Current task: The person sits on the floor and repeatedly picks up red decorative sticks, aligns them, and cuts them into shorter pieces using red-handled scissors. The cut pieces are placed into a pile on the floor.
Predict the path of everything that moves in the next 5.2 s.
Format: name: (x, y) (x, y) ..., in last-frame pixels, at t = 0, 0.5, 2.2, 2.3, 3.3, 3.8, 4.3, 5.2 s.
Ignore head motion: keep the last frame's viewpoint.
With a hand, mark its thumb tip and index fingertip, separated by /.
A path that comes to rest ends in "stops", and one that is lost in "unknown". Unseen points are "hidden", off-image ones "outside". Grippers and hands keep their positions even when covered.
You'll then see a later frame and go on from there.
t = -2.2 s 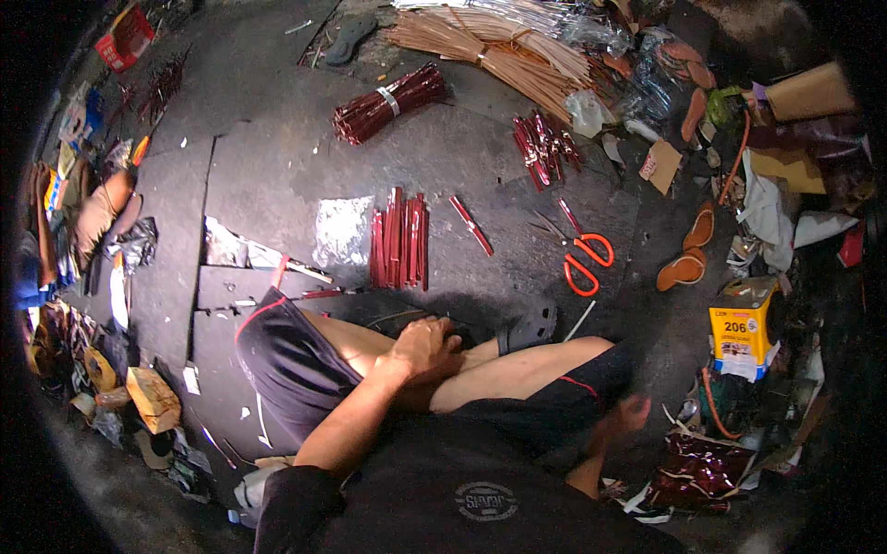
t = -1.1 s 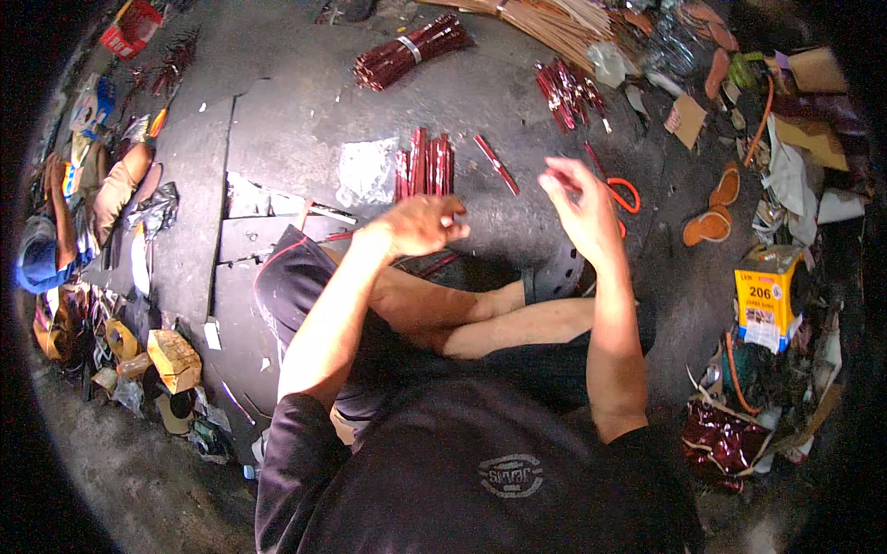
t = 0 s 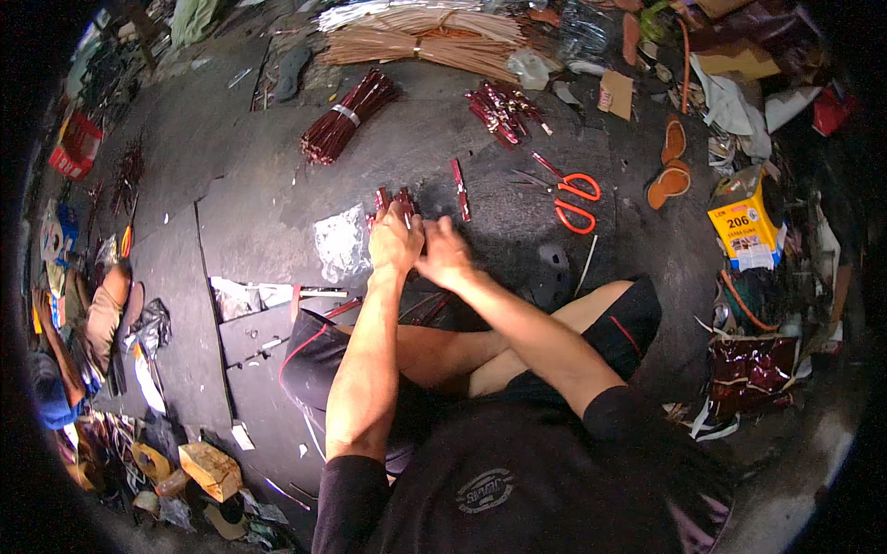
red strip with metal ornament: (460, 190) (466, 180) (443, 206) (443, 206) (450, 188) (451, 190) (451, 191) (462, 201)
plain glossy red strip: hidden hidden (428, 261) (433, 262) (449, 257) (452, 251) (460, 252) (460, 252)
left hand: (417, 216)/(405, 209) (406, 216)/(399, 210) (395, 225)/(397, 212) (399, 226)/(404, 213) (416, 206)/(415, 200) (417, 205)/(418, 194) (419, 206)/(420, 199) (430, 204)/(429, 206)
right hand: (408, 255)/(424, 225) (435, 202)/(458, 198) (452, 258)/(452, 254) (457, 262)/(456, 258) (472, 254)/(473, 252) (473, 245)/(473, 239) (474, 242)/(477, 234) (488, 196)/(485, 194)

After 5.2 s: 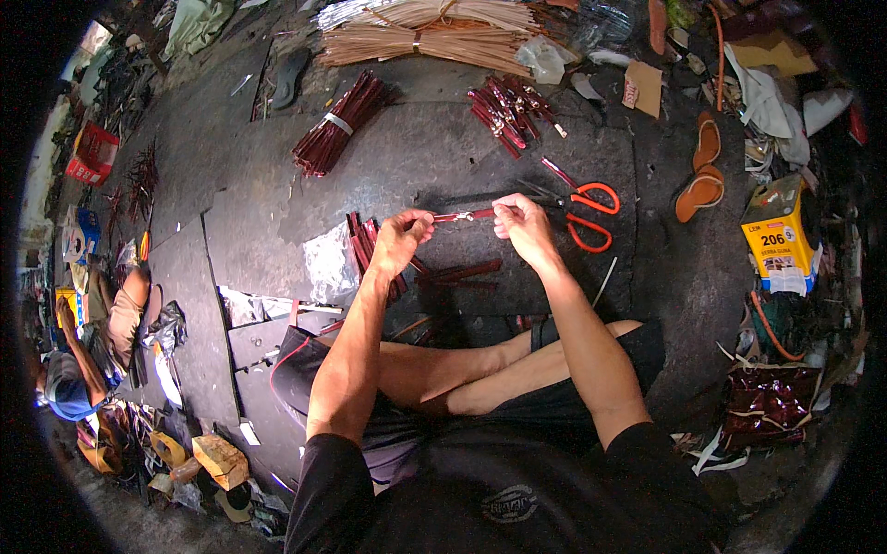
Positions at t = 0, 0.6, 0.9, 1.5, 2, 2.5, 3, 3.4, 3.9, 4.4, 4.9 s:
plain glossy red strip: (466, 270) (463, 272) (459, 272) (466, 272) (439, 238) (452, 231) (454, 236) (465, 236) (455, 227) (462, 226) (463, 224)
left hand: (431, 217)/(432, 218) (421, 220)/(417, 211) (419, 248)/(422, 234) (457, 275)/(455, 265) (433, 236)/(436, 224) (422, 228)/(427, 230) (437, 236)/(440, 229) (432, 242)/(430, 244) (466, 265)/(447, 230) stops
right hand: (497, 208)/(494, 206) (493, 262)/(496, 252) (494, 267)/(494, 256) (476, 268)/(480, 263) (483, 242)/(476, 238) (480, 233)/(476, 228) (470, 239)/(470, 239) (495, 226)/(494, 227) (482, 217)/(482, 220) (494, 224)/(500, 216) (491, 223)/(502, 213)

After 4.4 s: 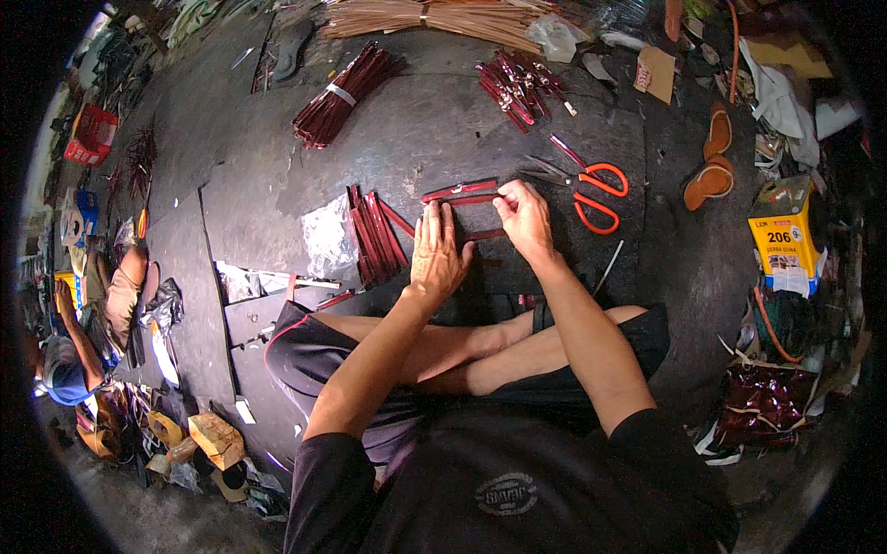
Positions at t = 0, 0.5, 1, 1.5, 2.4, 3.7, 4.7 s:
right hand: (498, 200)/(505, 192) (495, 199)/(507, 189) (498, 199)/(495, 180) (498, 199)/(493, 182) (497, 197)/(493, 182) (508, 190)/(506, 175) (495, 181)/(501, 178)

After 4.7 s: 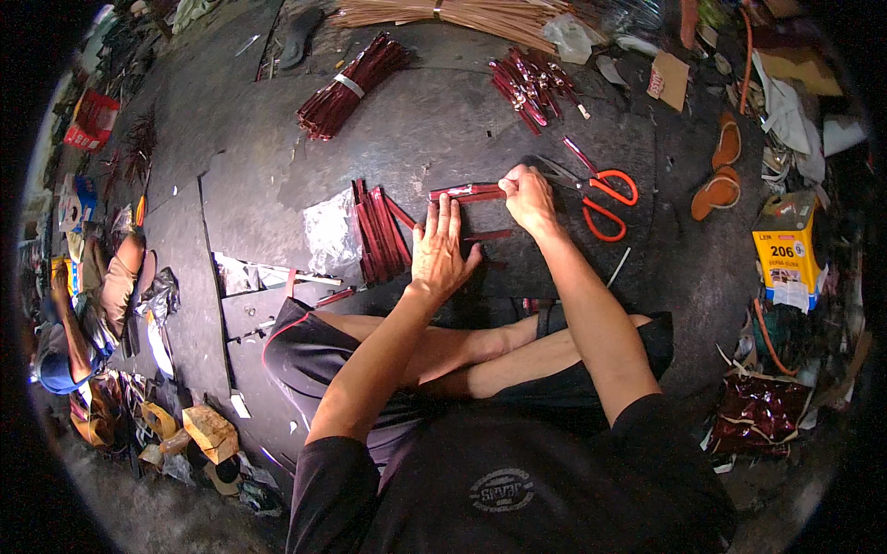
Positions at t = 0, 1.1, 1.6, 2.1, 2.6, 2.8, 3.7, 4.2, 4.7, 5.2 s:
red-handled scissors: (593, 194) (591, 207) (524, 246) (514, 237) (513, 236) (513, 233) (509, 206) (498, 206) (517, 249) (537, 289)
plain glossy red strip: (470, 197) (472, 197) (471, 198) (468, 197) (468, 198) (470, 198) (455, 200) (455, 200) (466, 217) (467, 211)
left hand: (476, 247)/(452, 200) (479, 247)/(452, 200) (481, 247)/(454, 201) (480, 248)/(455, 201) (481, 247)/(454, 200) (481, 247)/(454, 200) (506, 225)/(528, 237) (499, 220)/(519, 233) (454, 220)/(439, 213) (449, 212)/(443, 214)
right hand: (503, 180)/(509, 178) (592, 216)/(591, 215) (553, 202)/(514, 278) (536, 196)/(509, 273) (531, 196)/(509, 272) (526, 188)/(511, 268) (499, 152)/(522, 251) (478, 159)/(509, 247) (527, 210)/(519, 287) (551, 258)/(526, 319)

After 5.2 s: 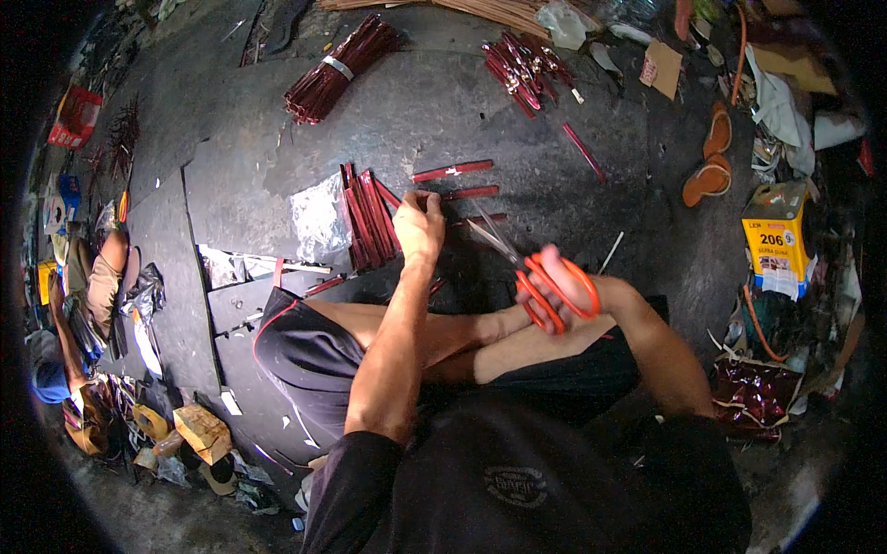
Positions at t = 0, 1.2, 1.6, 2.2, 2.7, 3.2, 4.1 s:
red-handled scissors: (534, 273) (527, 246) (527, 246) (527, 231) (519, 216) (510, 218) (587, 206)
plain glossy red strip: (460, 194) (470, 203) (470, 203) (464, 204) (462, 202) (462, 202) (253, 183)
left hand: (441, 195)/(434, 198) (449, 201)/(443, 203) (449, 201)/(443, 204) (450, 198)/(433, 194) (520, 233)/(536, 237) (511, 235)/(525, 243) (247, 181)/(252, 179)
right hand: (549, 241)/(522, 303) (545, 206)/(519, 281) (543, 209)/(520, 283) (534, 179)/(528, 272) (512, 163)/(520, 262) (503, 171)/(514, 254) (572, 236)/(590, 218)

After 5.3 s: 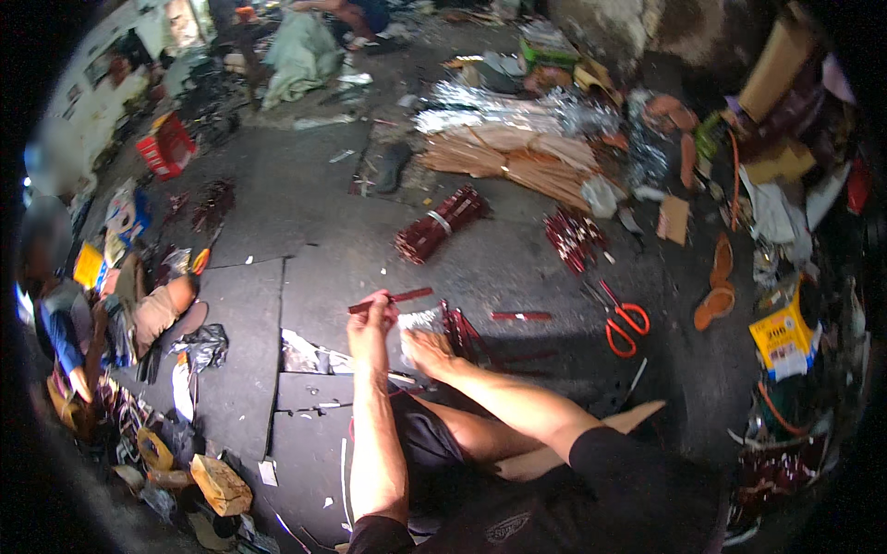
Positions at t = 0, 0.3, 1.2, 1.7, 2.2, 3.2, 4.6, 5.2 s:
plain glossy red strip: (389, 301) (391, 301) (397, 303) (358, 305) (531, 346) (552, 384) (532, 342) (539, 348)
small gold metal ornament: hidden hidden hidden hidden (544, 328) (568, 368) (570, 344) (553, 357)
left hand: (380, 298)/(385, 293) (384, 298)/(389, 294) (392, 298)/(396, 292) (353, 298)/(357, 291) (532, 331)/(539, 327) (554, 364)/(569, 361) (515, 343)/(520, 334) (529, 353)/(537, 351)
right hand: (410, 346)/(410, 338) (420, 343)/(414, 329) (419, 328)/(417, 321) (432, 317)/(429, 315) (552, 338)/(551, 333) (580, 381)/(581, 358) (585, 354)/(579, 345) (564, 359)/(558, 352)

